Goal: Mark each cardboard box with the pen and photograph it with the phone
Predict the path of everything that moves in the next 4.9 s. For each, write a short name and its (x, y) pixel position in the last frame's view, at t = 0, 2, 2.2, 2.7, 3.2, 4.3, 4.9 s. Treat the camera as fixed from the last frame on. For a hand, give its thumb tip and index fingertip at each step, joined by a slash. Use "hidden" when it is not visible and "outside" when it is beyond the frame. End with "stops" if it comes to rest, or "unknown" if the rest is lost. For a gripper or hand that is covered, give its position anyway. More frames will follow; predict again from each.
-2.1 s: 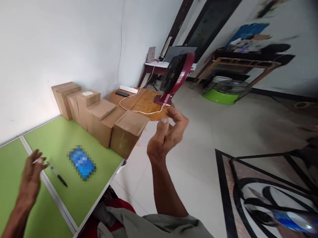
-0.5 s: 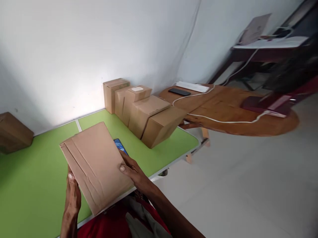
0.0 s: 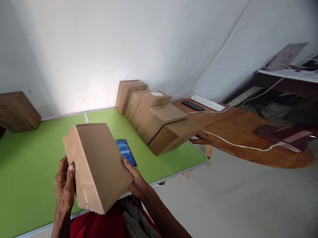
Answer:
taped cardboard box with a small dark corner hole: (97, 167) (76, 160) (76, 154) (92, 167) (94, 164) (94, 165) (96, 165)
black and clear pen: (101, 146) (101, 146) hidden hidden hidden (110, 132) (133, 145)
left hand: (72, 162)/(73, 154) (63, 155)/(61, 153) (61, 155)/(58, 154) (79, 154)/(68, 147) (88, 144)/(75, 143) (85, 151)/(75, 142) (90, 151)/(79, 144)
right hand: (122, 157)/(106, 159) (93, 165)/(94, 148) (97, 143)/(95, 137) (97, 139)/(95, 132) (85, 149)/(94, 129) (107, 145)/(111, 149) (123, 138)/(112, 146)

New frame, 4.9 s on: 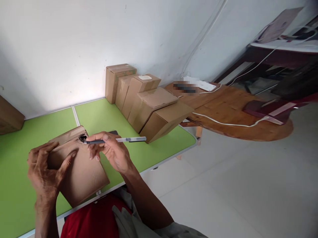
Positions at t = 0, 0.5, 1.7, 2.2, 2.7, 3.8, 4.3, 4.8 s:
taped cardboard box with a small dark corner hole: (77, 167) (77, 167) (77, 166) (28, 190) (59, 179) (74, 173) (70, 172) (70, 169)
black and clear pen: (115, 140) (113, 146) (99, 144) stops
smartphone: (115, 138) (115, 138) (115, 138) (115, 138) (115, 138) (93, 159) (95, 159) (117, 144)
left hand: (72, 151)/(60, 144) (72, 151)/(58, 145) (64, 164)/(40, 152) outside/(2, 223) (42, 188)/(45, 178) (61, 177)/(59, 161) (62, 178)/(59, 165) (59, 173)/(58, 164)
right hand: (100, 135)/(92, 144) (89, 149)/(94, 151) (92, 144)/(85, 148) (48, 157)/(49, 149) (95, 153)/(101, 141) (95, 173)/(91, 154) (100, 171)/(89, 154) (116, 142)/(120, 146)

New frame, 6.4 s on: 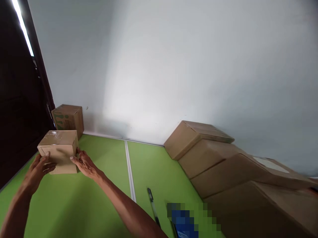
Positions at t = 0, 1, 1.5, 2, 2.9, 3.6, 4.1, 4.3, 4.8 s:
taped cardboard box with a small dark corner hole: (60, 151) hidden hidden hidden (103, 150) stops
printed cardboard box with a large hole and white label: outside outside outside outside (159, 218) (138, 209) (144, 227) (133, 221) (106, 217)
right hand: (67, 157)/(71, 152) (193, 200)/(186, 187) outside outside outside/(195, 228) outside/(169, 205) (166, 225)/(165, 201) (150, 210)/(158, 191) (121, 215)/(146, 178)

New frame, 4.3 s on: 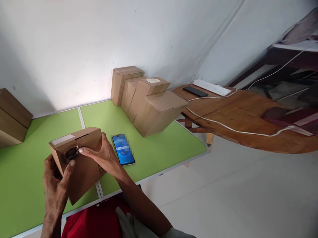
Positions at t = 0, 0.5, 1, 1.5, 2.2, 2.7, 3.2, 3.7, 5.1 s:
printed cardboard box with a large hole and white label: (79, 163) (59, 173) (71, 168) (80, 164) (94, 171) (96, 173) (66, 167) (80, 161) (94, 154)
black and clear pen: (104, 143) (104, 143) (103, 143) (103, 148) (106, 162) (106, 151) (104, 140) (103, 150) (103, 150)
smartphone: (123, 149) (123, 149) (123, 149) (123, 149) (123, 149) (123, 149) (123, 149) (123, 149) (75, 158)
left hand: (75, 158)/(62, 154) (56, 166)/(45, 169) unknown
right hand: (77, 150)/(91, 136) (58, 165)/(82, 133) (103, 148)/(103, 149) (95, 150)/(92, 151) (90, 162)/(87, 163) (89, 151)/(89, 151) (101, 144)/(105, 150) (108, 152)/(112, 149) (71, 168)/(72, 153)

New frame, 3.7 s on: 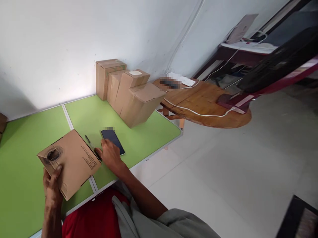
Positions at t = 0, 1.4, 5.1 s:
printed cardboard box with a large hole and white label: (70, 163) (83, 153) outside
smartphone: (113, 141) (64, 160) (109, 140)
left hand: (61, 164)/(55, 161) (64, 163)/(60, 151) outside
right hand: (98, 148)/(101, 145) (59, 171)/(60, 155) outside

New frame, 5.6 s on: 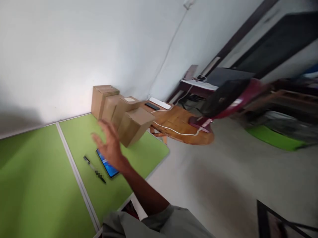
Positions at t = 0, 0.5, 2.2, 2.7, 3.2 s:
large plain taped cardboard box: (135, 126) (135, 126) (66, 177) (61, 174) (49, 191)
right hand: (93, 132)/(94, 120) (148, 126)/(146, 119) (115, 146)/(95, 150) (100, 157)/(86, 168) (97, 168)/(94, 173)

